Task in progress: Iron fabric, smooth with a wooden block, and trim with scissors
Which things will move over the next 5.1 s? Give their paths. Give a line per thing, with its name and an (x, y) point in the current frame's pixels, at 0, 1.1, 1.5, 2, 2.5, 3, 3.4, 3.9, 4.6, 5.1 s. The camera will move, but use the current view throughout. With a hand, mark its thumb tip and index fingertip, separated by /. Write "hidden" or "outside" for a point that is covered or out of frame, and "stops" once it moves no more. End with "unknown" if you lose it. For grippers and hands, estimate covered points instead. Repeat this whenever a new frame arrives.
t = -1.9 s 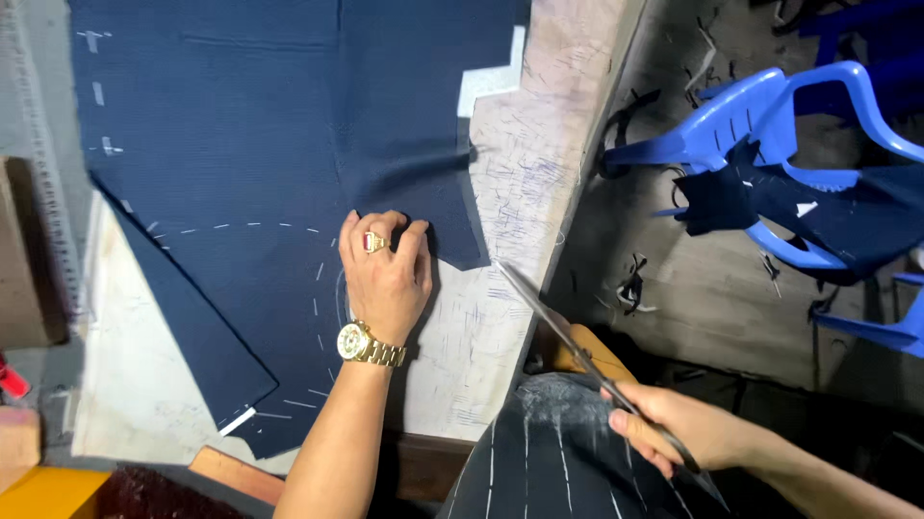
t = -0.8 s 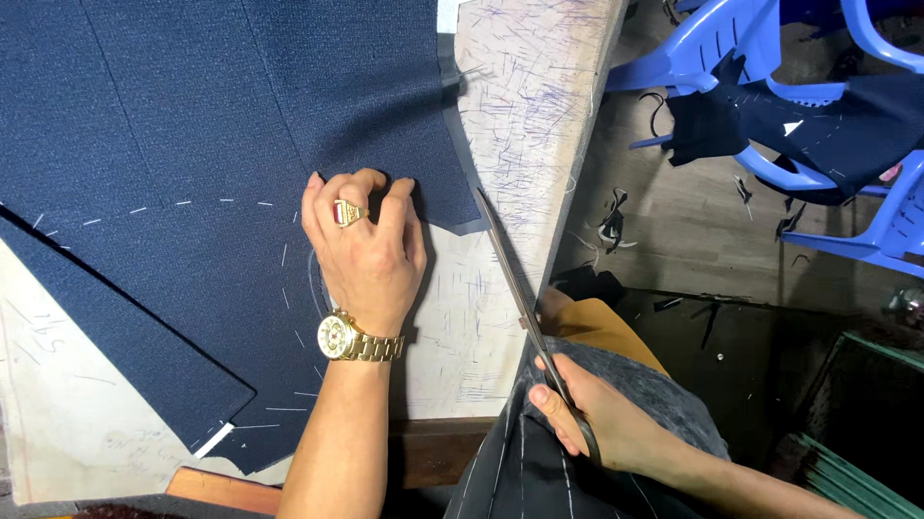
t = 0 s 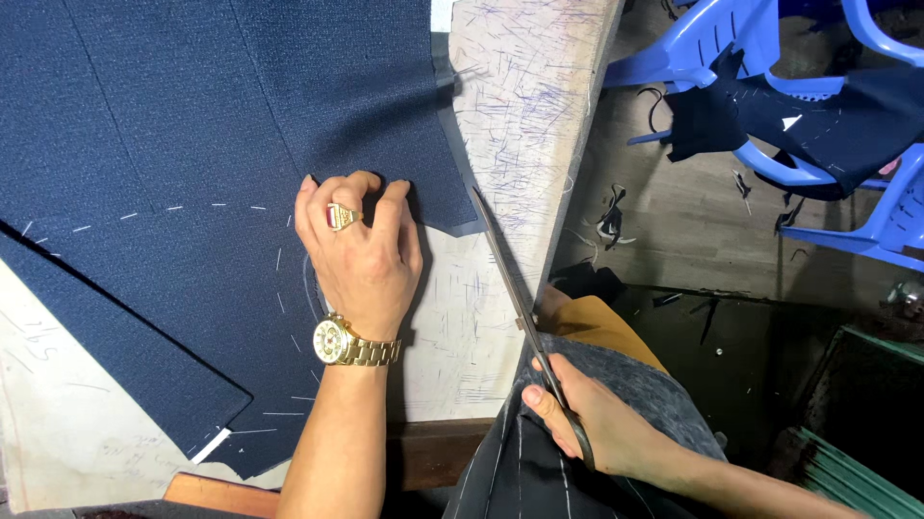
large tailor's scissors: (531, 332) (526, 314) (525, 310) (520, 300) (514, 292) (507, 281) (503, 273) (526, 325) (495, 293) (547, 328)
navy fabric jacket panel: (214, 133) (217, 118) (220, 116) (224, 114) (228, 114) (231, 115) (234, 114) (191, 99) (187, 53) (186, 78)
left hand: (393, 202)/(401, 186) (391, 200)/(400, 176) (390, 198)/(400, 174) (390, 198)/(402, 172) (390, 196)/(402, 170) (391, 196)/(403, 170) (392, 195)/(403, 170) (453, 231)/(432, 161) (428, 217)/(433, 203) (415, 216)/(426, 203)
right hand: (523, 388)/(548, 406) (515, 373)/(544, 388) (516, 368)/(544, 383) (507, 362)/(530, 373) (501, 356)/(521, 365) (494, 347)/(504, 345) (490, 344)/(510, 350) (552, 384)/(526, 382) (493, 351)/(483, 349) (561, 389)/(534, 354)

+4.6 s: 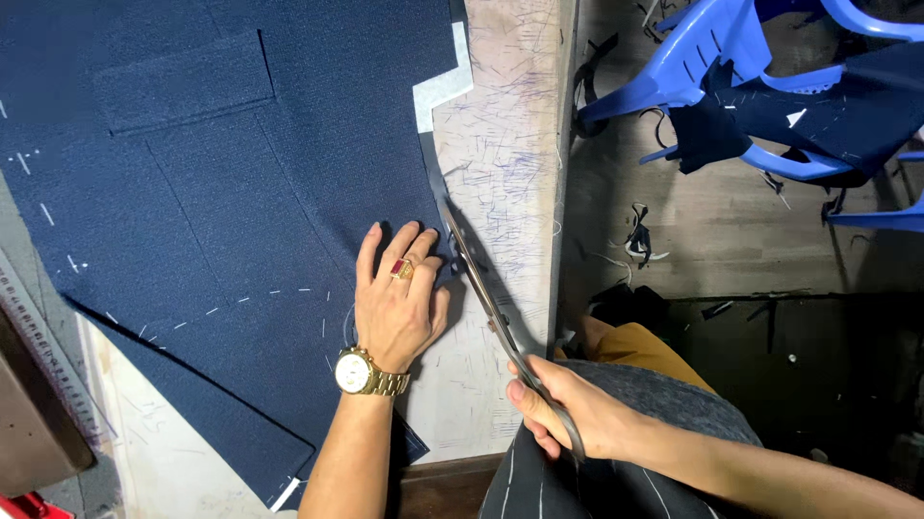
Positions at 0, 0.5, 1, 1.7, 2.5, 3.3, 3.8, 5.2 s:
large tailor's scissors: (505, 334) (560, 361) (502, 331) (478, 310) (469, 286) (464, 272) (456, 267) (444, 249)
navy fabric jacket panel: (245, 195) (246, 210) (246, 201) (244, 202) (243, 187) (240, 171) stops
left hand: (436, 280)/(438, 268) (425, 281)/(432, 269) (426, 276)/(431, 265) (425, 276)/(430, 266) (418, 275)/(429, 267) (407, 263)/(422, 260) (403, 265)/(419, 260) (391, 267)/(391, 234)
right hand: (507, 387)/(505, 387) (575, 415)/(555, 385) (504, 387)/(500, 392) (467, 371)/(474, 377) (451, 348)/(473, 363) (440, 330)/(459, 344) (431, 325)/(444, 336) (413, 299)/(429, 319)

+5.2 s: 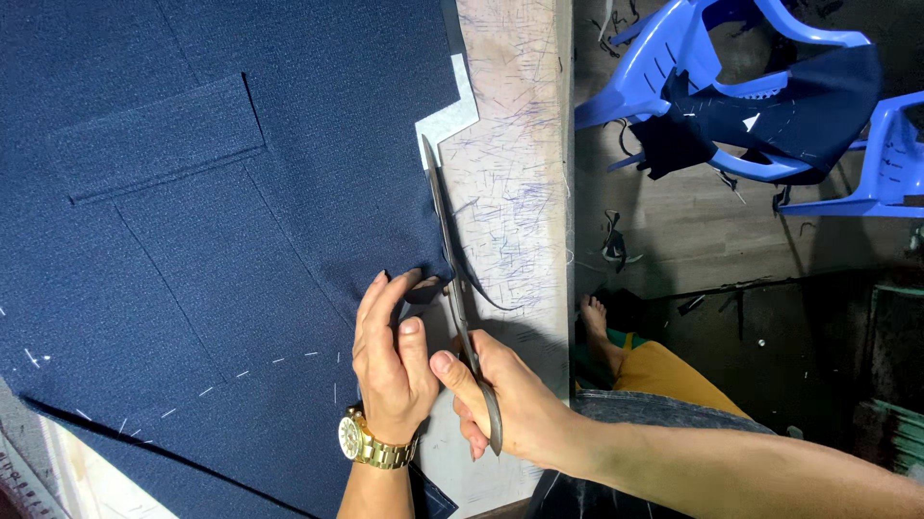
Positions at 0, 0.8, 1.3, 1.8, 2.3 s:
large tailor's scissors: (458, 296) (452, 281) (502, 345) (623, 99) (634, 39)
navy fabric jacket panel: (231, 238) (230, 239) (223, 252) (225, 188) (242, 209)
left hand: (406, 325)/(401, 287) (400, 325)/(372, 278) (432, 355)/(415, 290) (172, 272)/(142, 262) (154, 207)/(92, 187)
right hand: (433, 357)/(447, 373) (422, 340)/(433, 357) (525, 401)/(539, 423) (660, 156)/(661, 150) (704, 32)/(707, 34)

